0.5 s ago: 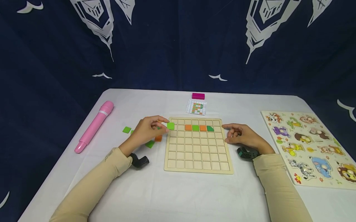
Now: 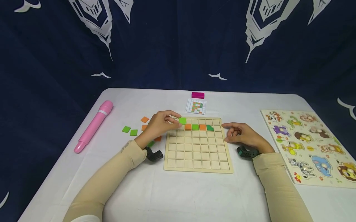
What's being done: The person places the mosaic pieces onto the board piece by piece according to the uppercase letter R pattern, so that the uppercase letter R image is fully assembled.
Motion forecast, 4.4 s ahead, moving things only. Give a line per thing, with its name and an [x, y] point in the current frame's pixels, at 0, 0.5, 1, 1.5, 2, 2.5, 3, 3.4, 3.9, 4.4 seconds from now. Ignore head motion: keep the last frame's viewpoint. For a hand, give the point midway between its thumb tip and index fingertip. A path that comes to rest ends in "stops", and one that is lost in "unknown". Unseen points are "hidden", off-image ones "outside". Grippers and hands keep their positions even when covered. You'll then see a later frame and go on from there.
light green square tile: [182, 121] [188, 121] [188, 127] [188, 132] stops
left hand: [185, 122] [192, 122] [191, 129] [190, 133] [190, 134] [190, 130] [175, 118] [152, 108] [148, 112] [146, 118]

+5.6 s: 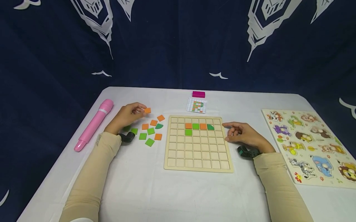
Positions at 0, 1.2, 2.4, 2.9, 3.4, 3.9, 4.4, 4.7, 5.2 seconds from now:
orange square tile: [147, 110] [183, 128] [189, 139] stops
left hand: [150, 111] [184, 129] [189, 139] [190, 139] [179, 136] [151, 125] [134, 118] [130, 121] [128, 128]

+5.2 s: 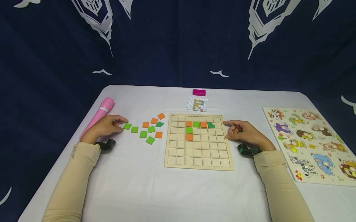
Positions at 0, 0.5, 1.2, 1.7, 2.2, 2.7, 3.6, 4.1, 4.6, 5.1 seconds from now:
light green square tile: [127, 126] [128, 126] [138, 121] [159, 127] [179, 125] [194, 123] [197, 134] [197, 137] stops
left hand: [128, 126] [129, 127] [141, 122] [161, 128] [181, 126] [196, 124] [199, 134] [199, 138] [199, 137] [198, 132]

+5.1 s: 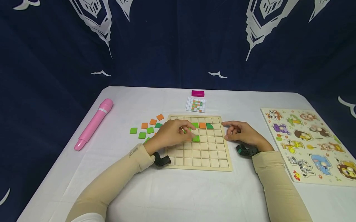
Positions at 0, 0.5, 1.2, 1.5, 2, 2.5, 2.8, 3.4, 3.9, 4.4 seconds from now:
orange square tile: [145, 126] [145, 126] [145, 126] [145, 126] [145, 126] [145, 122] [148, 119] [166, 122] [191, 125] [201, 127]
left hand: [196, 133] [171, 124] [153, 119] [147, 120] [146, 127] [147, 123] [150, 120] [168, 123] [193, 126] [202, 129]

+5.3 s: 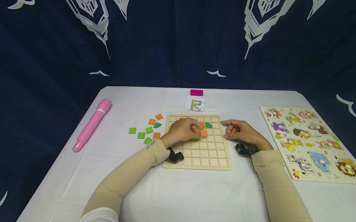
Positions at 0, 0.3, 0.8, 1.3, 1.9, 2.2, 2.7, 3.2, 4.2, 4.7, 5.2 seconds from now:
dark green quarter-circle tile: [157, 125] [157, 125] [157, 125] [157, 125] [157, 125] [157, 125] [157, 125] [157, 125] [175, 123] [195, 123] [209, 127]
left hand: [206, 134] [205, 137] [205, 138] [200, 132] [172, 122] [166, 120] [161, 123] [160, 126] [178, 124] [199, 125] [212, 128]

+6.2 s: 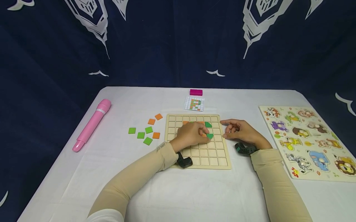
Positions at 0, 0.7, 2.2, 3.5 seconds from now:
left hand: [213, 137] [213, 138] [183, 132] [135, 123]

